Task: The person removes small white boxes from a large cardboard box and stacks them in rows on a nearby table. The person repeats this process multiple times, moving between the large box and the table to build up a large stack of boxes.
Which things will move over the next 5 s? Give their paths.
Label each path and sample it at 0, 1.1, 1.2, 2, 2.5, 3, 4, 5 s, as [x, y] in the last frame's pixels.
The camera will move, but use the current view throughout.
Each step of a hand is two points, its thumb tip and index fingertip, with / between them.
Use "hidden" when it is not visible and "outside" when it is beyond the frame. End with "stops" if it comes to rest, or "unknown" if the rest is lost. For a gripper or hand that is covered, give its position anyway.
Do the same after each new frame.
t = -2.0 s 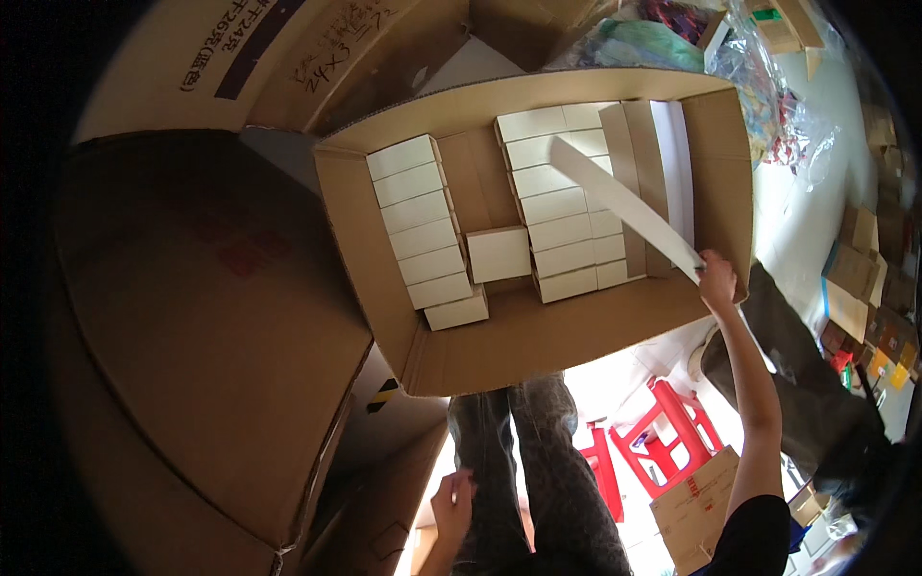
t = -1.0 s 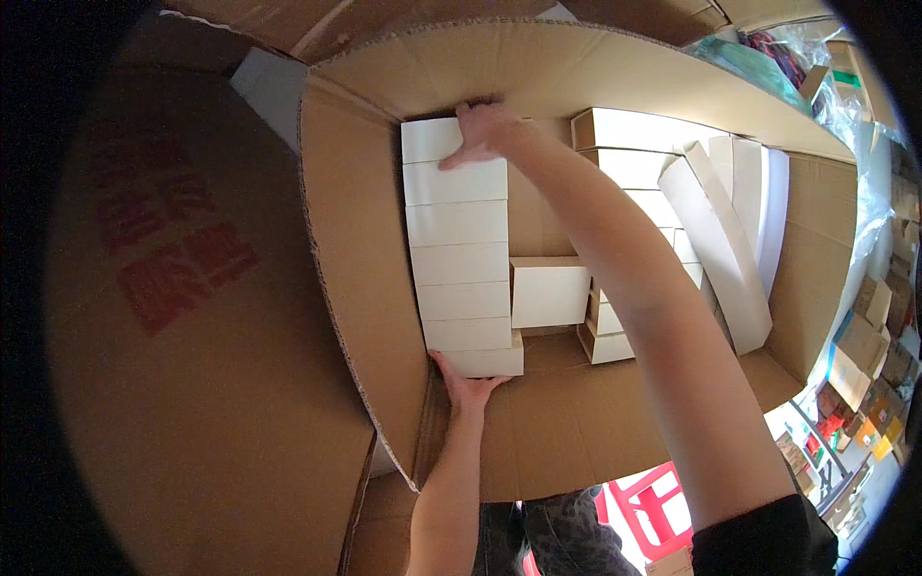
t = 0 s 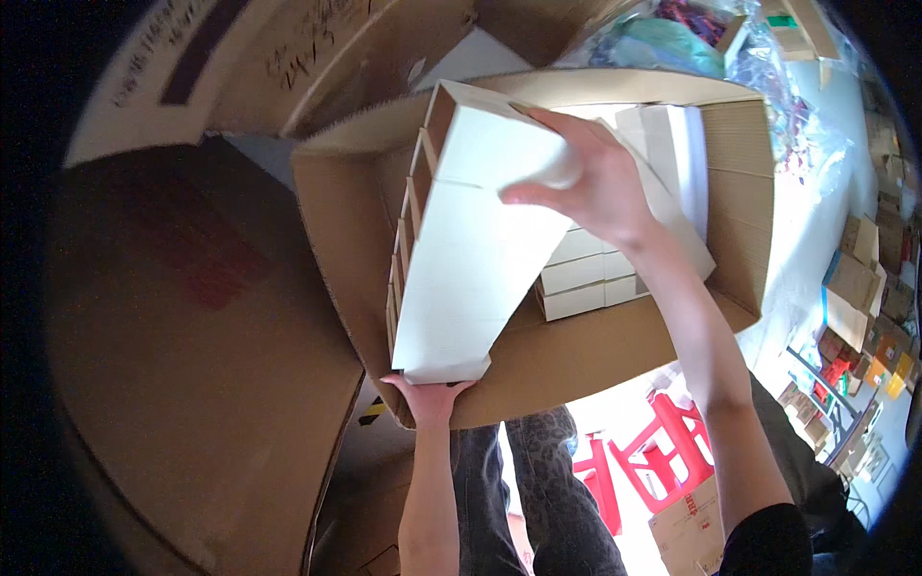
row of small white boxes: [468, 238] outside outside outside outside outside outside outside
left hand: [382, 376]/[421, 346] outside outside outside outside outside outside outside
right hand: [512, 203]/[540, 116] outside outside outside outside outside outside outside

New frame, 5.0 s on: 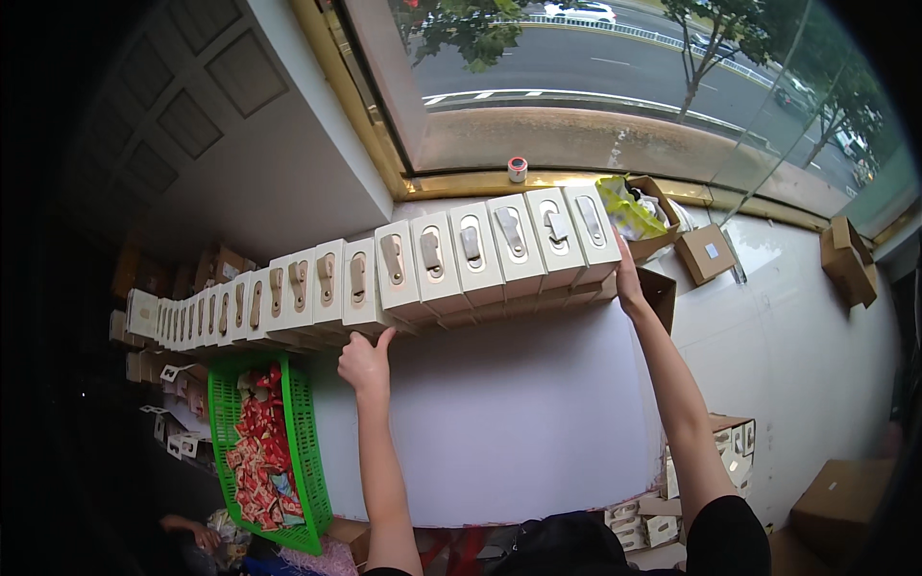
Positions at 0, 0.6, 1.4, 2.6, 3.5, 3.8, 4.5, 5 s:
left hand: [393, 329]/[367, 349] [567, 493]/[553, 489] [597, 526]/[592, 523] outside outside outside outside outside
right hand: [627, 243]/[613, 234] [640, 538]/[630, 535] outside outside outside outside outside outside

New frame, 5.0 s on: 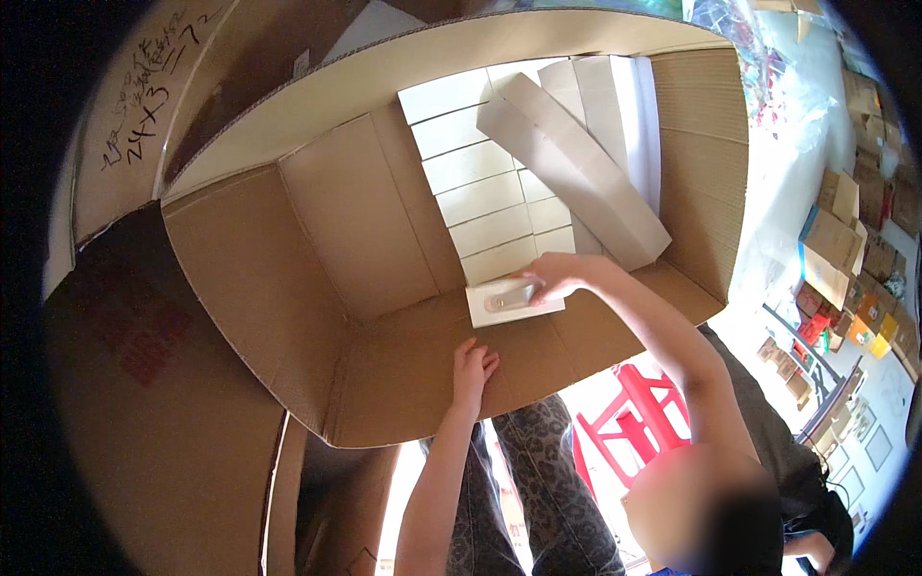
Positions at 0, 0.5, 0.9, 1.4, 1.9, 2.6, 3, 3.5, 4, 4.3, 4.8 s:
row of small white boxes: [473, 190] [473, 190] [473, 190] [475, 193] [441, 213] outside outside outside outside outside outside
small white box with strap handle: [511, 300] [589, 242] [596, 222] [596, 222] [596, 222] hidden hidden hidden hidden hidden hidden
left hand: [481, 347]/[476, 341] [482, 291]/[498, 296] [474, 293]/[501, 287] [451, 302]/[487, 286] [399, 319]/[431, 306] [354, 549]/[373, 504] outside outside outside outside outside
right hand: [538, 307]/[514, 280] [624, 246]/[597, 215] [474, 89]/[480, 67] [468, 121]/[473, 77] [435, 136]/[463, 92] [763, 571]/[869, 498] unknown

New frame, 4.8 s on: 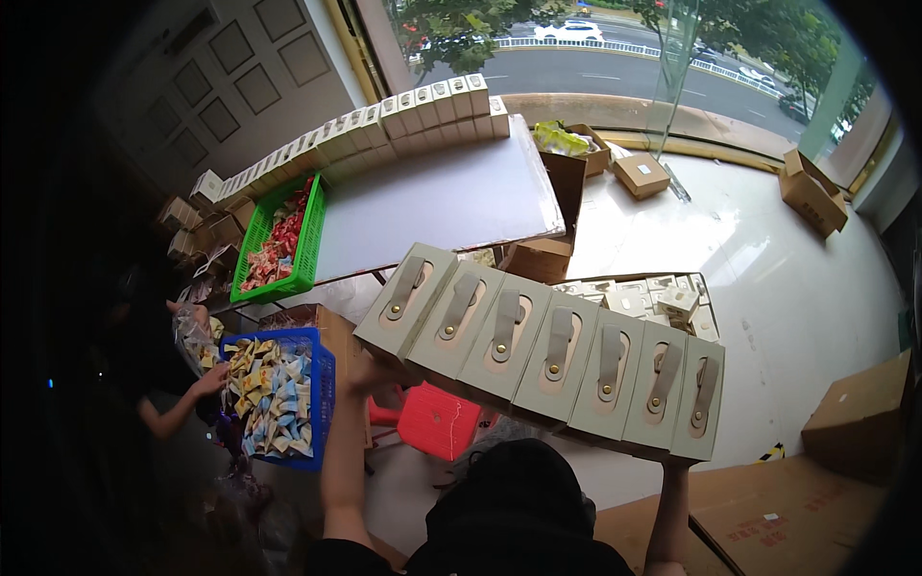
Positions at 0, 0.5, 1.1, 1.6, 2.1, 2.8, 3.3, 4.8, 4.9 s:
row of small white boxes: [545, 350] [479, 213] [421, 156] [324, 148] [254, 155] [259, 163] [262, 162] hidden hidden
left hand: [415, 373]/[410, 330] [384, 251]/[373, 220] [353, 196]/[345, 187] [236, 186]/[250, 185] [196, 186]/[204, 186] [199, 198]/[205, 203] [219, 197]/[216, 200] [564, 343]/[564, 345] [570, 350]/[573, 354]
right hand: [689, 418]/[690, 398] [620, 232]/[616, 227] [525, 139]/[520, 142] [411, 125]/[413, 127] [303, 126]/[309, 121] [291, 141]/[299, 136] [376, 175]/[379, 172] [460, 407]/[458, 404] [466, 411]/[464, 407]

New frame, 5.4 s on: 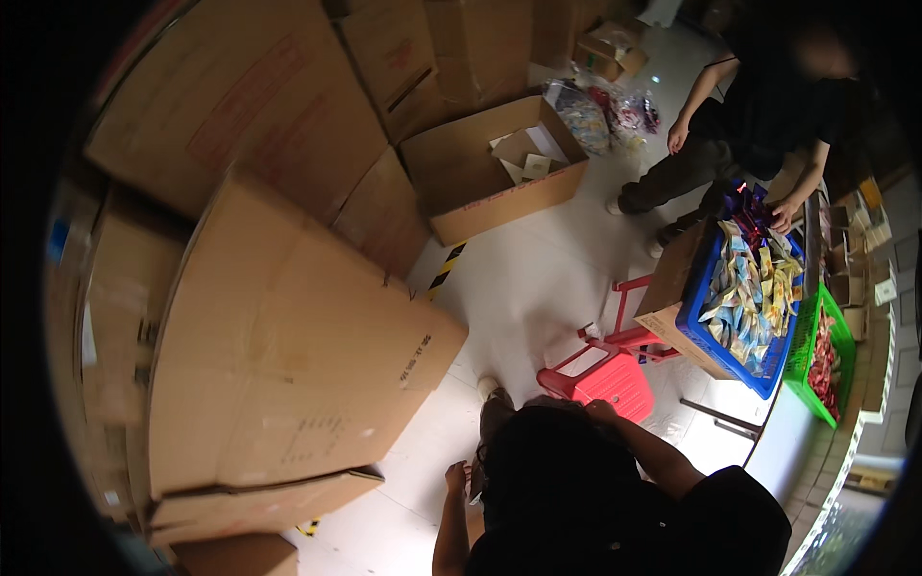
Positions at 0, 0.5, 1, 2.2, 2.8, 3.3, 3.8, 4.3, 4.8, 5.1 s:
long cardboard strip: [516, 150] [516, 150] [516, 150] [516, 150] [517, 149] [484, 142] [490, 129] stops
long white paper strip: hidden [540, 136] [540, 136] [540, 136] [540, 136] [540, 136] [546, 156] [483, 161] [468, 176] [468, 176]
left hand: [460, 462]/[466, 461] [438, 355]/[442, 357] [443, 254]/[447, 261] [501, 79]/[500, 80] [498, 116]/[500, 121] [492, 173]/[495, 181] [486, 185]/[492, 193] [491, 182]/[497, 190] [493, 191]/[498, 198] [498, 196]/[502, 200]
right hand: [581, 412]/[585, 413] [567, 329]/[569, 333] [553, 231]/[555, 235] [540, 191]/[550, 187] [544, 178]/[548, 175] [488, 179]/[487, 177] [566, 175]/[570, 172] [509, 167]/[505, 163] [536, 179]/[530, 166] [531, 178]/[533, 166]

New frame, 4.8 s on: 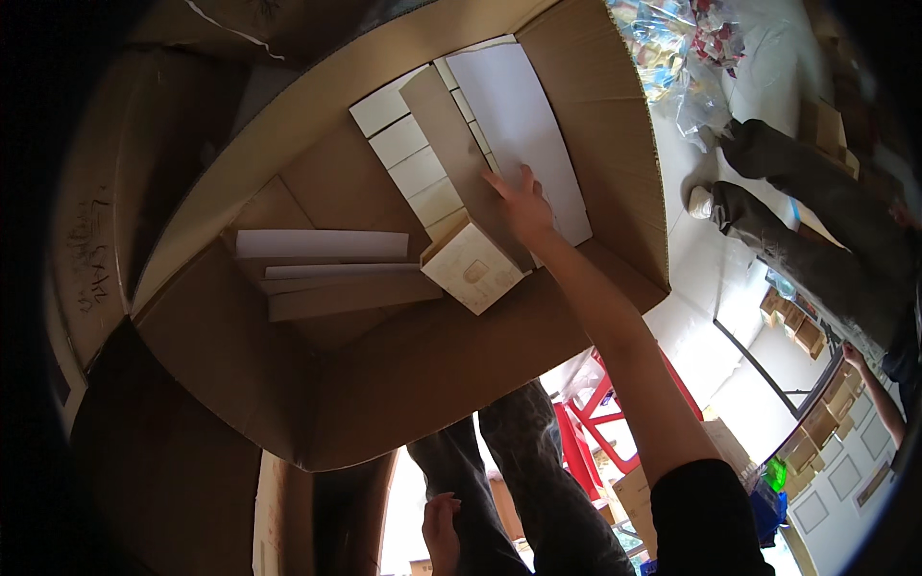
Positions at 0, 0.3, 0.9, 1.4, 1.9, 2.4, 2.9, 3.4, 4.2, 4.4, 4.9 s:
small white box with strap handle: [473, 266] [473, 266] [473, 266] [473, 266] [473, 266] [473, 266] [473, 266] [473, 266] [388, 344] [372, 348] [329, 258]
brown and white cardboard strips: [458, 154] [458, 159] [451, 147] [457, 143] [509, 150] [504, 155] [501, 156] [298, 313] [356, 274] stops
left hand: [442, 502]/[452, 493] [454, 502]/[461, 494] [455, 504]/[458, 494] [453, 501]/[457, 492] [450, 502]/[454, 493] [451, 503]/[455, 494] [454, 505]/[459, 499] [450, 504]/[455, 498] [410, 431]/[385, 414] [391, 369]/[342, 361] [341, 273]/[303, 226]
right hand: [506, 207]/[491, 168] [492, 208]/[500, 164] [471, 212]/[475, 161] [469, 207]/[479, 158] [512, 189]/[567, 151] [519, 192]/[562, 174] [561, 232]/[562, 224] [349, 376]/[351, 346] [406, 372]/[402, 299] [389, 375]/[391, 320] [462, 298]/[453, 300]

